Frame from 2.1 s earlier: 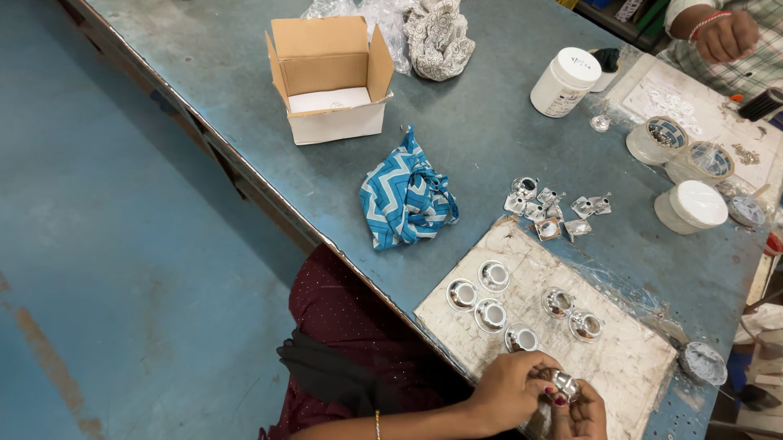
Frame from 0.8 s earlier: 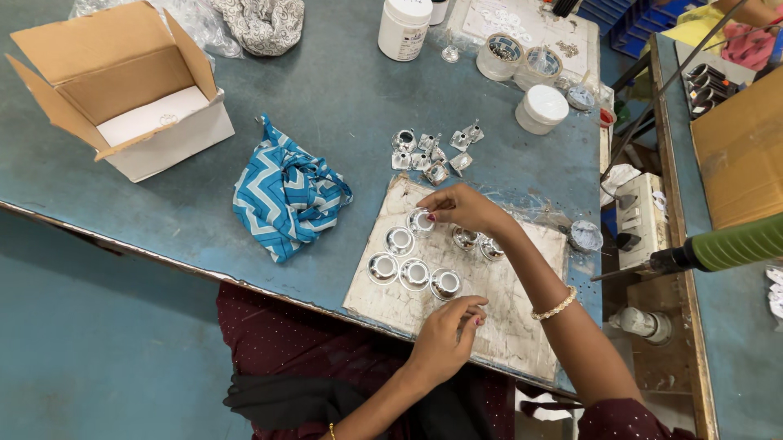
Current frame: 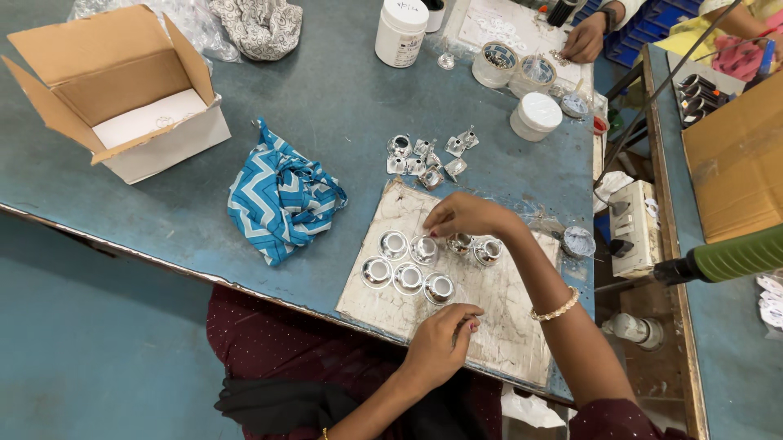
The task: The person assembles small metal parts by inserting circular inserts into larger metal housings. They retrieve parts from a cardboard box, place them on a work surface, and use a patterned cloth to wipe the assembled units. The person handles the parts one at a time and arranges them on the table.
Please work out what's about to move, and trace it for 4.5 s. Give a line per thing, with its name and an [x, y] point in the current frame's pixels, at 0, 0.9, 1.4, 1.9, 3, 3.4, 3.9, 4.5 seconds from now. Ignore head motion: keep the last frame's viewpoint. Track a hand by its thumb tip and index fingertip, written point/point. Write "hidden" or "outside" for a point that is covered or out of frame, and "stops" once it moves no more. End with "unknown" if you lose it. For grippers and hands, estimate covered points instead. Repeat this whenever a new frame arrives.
open cardboard box: [125, 98] [125, 98] [125, 98] [138, 106] [203, 184] [205, 196] [196, 189] [199, 188]
left hand: [471, 324]/[479, 313] [466, 334]/[477, 329] [276, 239]/[270, 225] [183, 139]/[164, 112] [216, 267]/[232, 243] [221, 273]/[230, 251] [223, 262]/[225, 240] [229, 257]/[218, 236]
right hand: [437, 230]/[429, 225] [460, 228]/[459, 223] [507, 245]/[503, 238] [519, 329]/[518, 320] [415, 238]/[408, 226] [227, 228]/[205, 221] [226, 220]/[217, 213] [227, 194]/[219, 192]

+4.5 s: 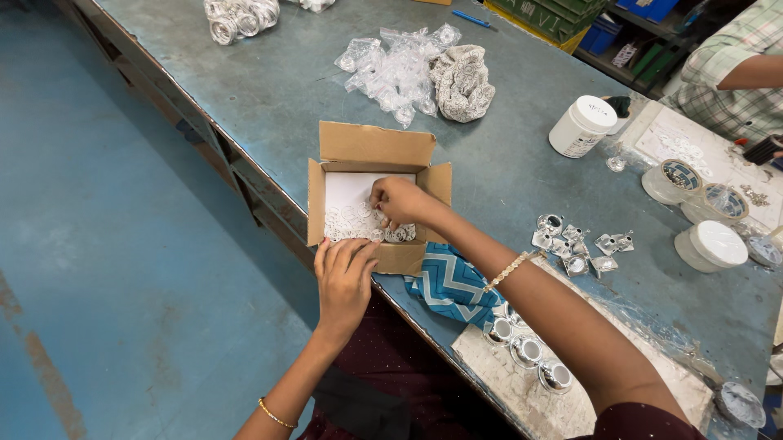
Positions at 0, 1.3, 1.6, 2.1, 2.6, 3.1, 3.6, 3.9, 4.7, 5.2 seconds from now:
open cardboard box: [377, 199] [363, 142] [381, 150] stops
round chrome housing: [619, 365] [619, 365] [619, 365] [619, 365] [613, 363] [600, 438] [589, 432] [586, 434] [585, 435] outside
left hand: [374, 262]/[375, 242] [356, 183]/[354, 155] [462, 287]/[468, 270] [571, 398]/[590, 389] [599, 374]/[609, 358] outside outside/[587, 410] outside/[585, 416] outside/[585, 415] [576, 437]/[584, 420]
right hand: [382, 212]/[377, 208] [516, 245]/[500, 231] [619, 402]/[606, 391] [559, 427]/[553, 407] [625, 427]/[615, 415] outside outside outside/[599, 436] outside outside

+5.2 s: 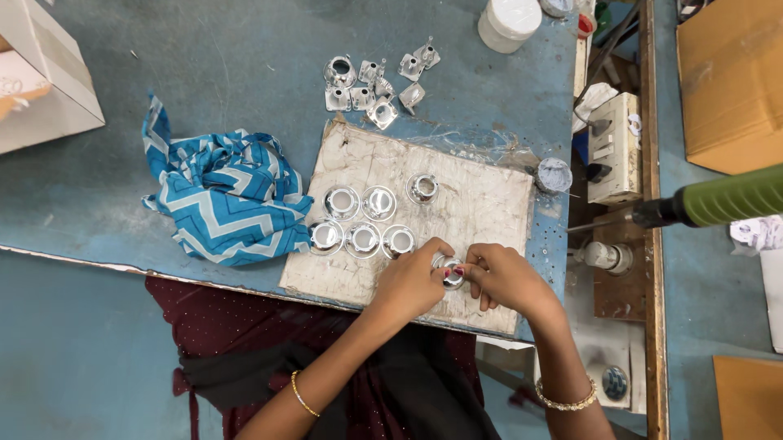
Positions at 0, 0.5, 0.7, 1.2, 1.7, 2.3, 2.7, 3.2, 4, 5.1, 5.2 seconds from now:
round chrome housing: [450, 274] [452, 269] [453, 269] [456, 267] [446, 256] [469, 203] [465, 182] stops
round chrome housing: [423, 188] [423, 188] [423, 188] [423, 188] [423, 188] [423, 188] [422, 191] [438, 285] stops
left hand: [445, 272]/[448, 253] [450, 267]/[448, 251] [445, 266]/[438, 244] [448, 274]/[440, 263] [435, 264]/[433, 245] [428, 251]/[435, 226] [384, 236]/[403, 208] [419, 253]/[425, 211] [451, 308]/[448, 233] stops
right hand: [463, 269]/[471, 281] [459, 274]/[460, 249] [449, 288]/[458, 253] [468, 282]/[469, 248] [447, 267]/[452, 239] [476, 202]/[486, 187] [425, 209]/[429, 188] [449, 294]/[444, 272] [477, 276]/[480, 253] [463, 278]/[462, 272] [463, 277]/[463, 273]

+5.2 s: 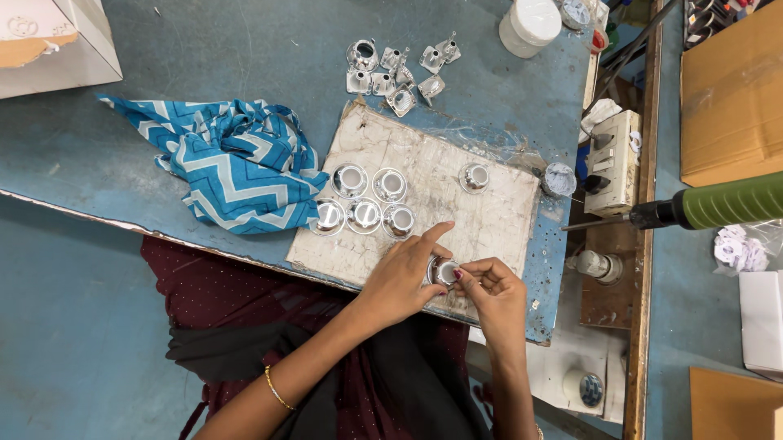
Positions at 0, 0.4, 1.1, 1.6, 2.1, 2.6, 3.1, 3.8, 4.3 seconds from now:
round chrome housing: [444, 273] [445, 273] [446, 272] [449, 273] [448, 233] [417, 206] [423, 234] [431, 270] [431, 269]
square metal insert with stem: [401, 101] [401, 101] [401, 101] [401, 101] [401, 101] [402, 97] [502, 196] [488, 259] [484, 266]
left hand: [446, 295]/[449, 224] [446, 295]/[450, 230] [449, 282]/[446, 243] [452, 281]/[442, 249] [426, 252]/[421, 232] [331, 234]/[329, 218] [440, 220]/[445, 189] [443, 287]/[441, 246] [438, 292]/[435, 222]
right hand: [461, 272]/[462, 268] [463, 272]/[463, 269] [459, 274]/[464, 276] [457, 280]/[457, 271] [447, 252]/[449, 211] [393, 108]/[401, 81] [486, 189]/[498, 190] [479, 280]/[485, 264] [464, 276]/[477, 249]

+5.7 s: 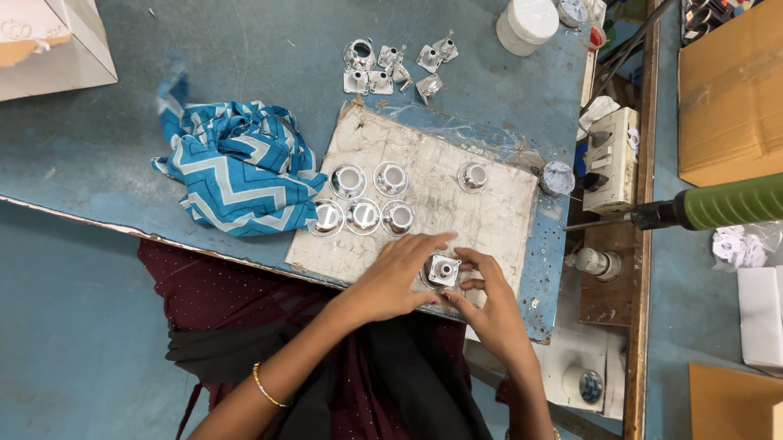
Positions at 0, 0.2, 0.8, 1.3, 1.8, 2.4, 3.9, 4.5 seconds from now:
round chrome housing: [434, 274] [434, 272] [433, 275] [441, 255] [435, 256] outside hidden hidden
round chrome housing: [399, 218] [399, 218] [399, 218] [399, 218] [399, 218] [399, 218] [434, 253] [433, 253]
square metal insert with stem: [443, 271] [442, 270] [442, 273] [443, 266] [434, 274] outside hidden hidden
square metal insert with stem: [428, 87] [428, 87] [428, 87] [428, 87] [428, 87] [428, 87] [475, 245] [485, 249]
left hand: [438, 303]/[454, 234] [438, 294]/[450, 254] [441, 291]/[443, 261] [431, 283]/[439, 242] [425, 263]/[431, 244] [384, 240]/[386, 209] [440, 275]/[439, 230] [438, 275]/[434, 216]
right hand: [443, 293]/[456, 249] [442, 294]/[455, 263] [441, 298]/[452, 266] [444, 275]/[448, 243] [442, 277]/[445, 246] outside [480, 255]/[469, 229] [504, 259]/[480, 226]

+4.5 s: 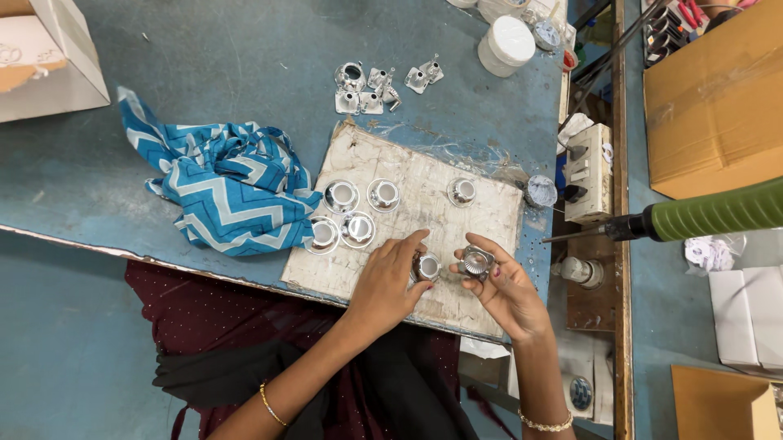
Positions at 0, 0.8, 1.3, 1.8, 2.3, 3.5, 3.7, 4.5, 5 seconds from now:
round chrome housing: [426, 266] [425, 267] [426, 266] [422, 266] [421, 265] [420, 272] [422, 271] [427, 270] [432, 251]
square metal insert with stem: [476, 262] [474, 259] [465, 256] [436, 264] stops
left hand: [431, 288]/[425, 230] [430, 288]/[425, 230] [430, 289]/[424, 230] [430, 287]/[423, 229] [431, 288]/[424, 229] [430, 288]/[433, 257] [433, 289]/[439, 255] [438, 281]/[431, 253] [426, 274]/[428, 234]
right hand: [494, 270]/[469, 239] [493, 256]/[479, 246] [482, 258]/[476, 256] [446, 267]/[451, 246] [444, 268]/[443, 250] [430, 293]/[434, 258] [432, 293]/[435, 261] [448, 282]/[440, 252] [440, 269]/[442, 236]

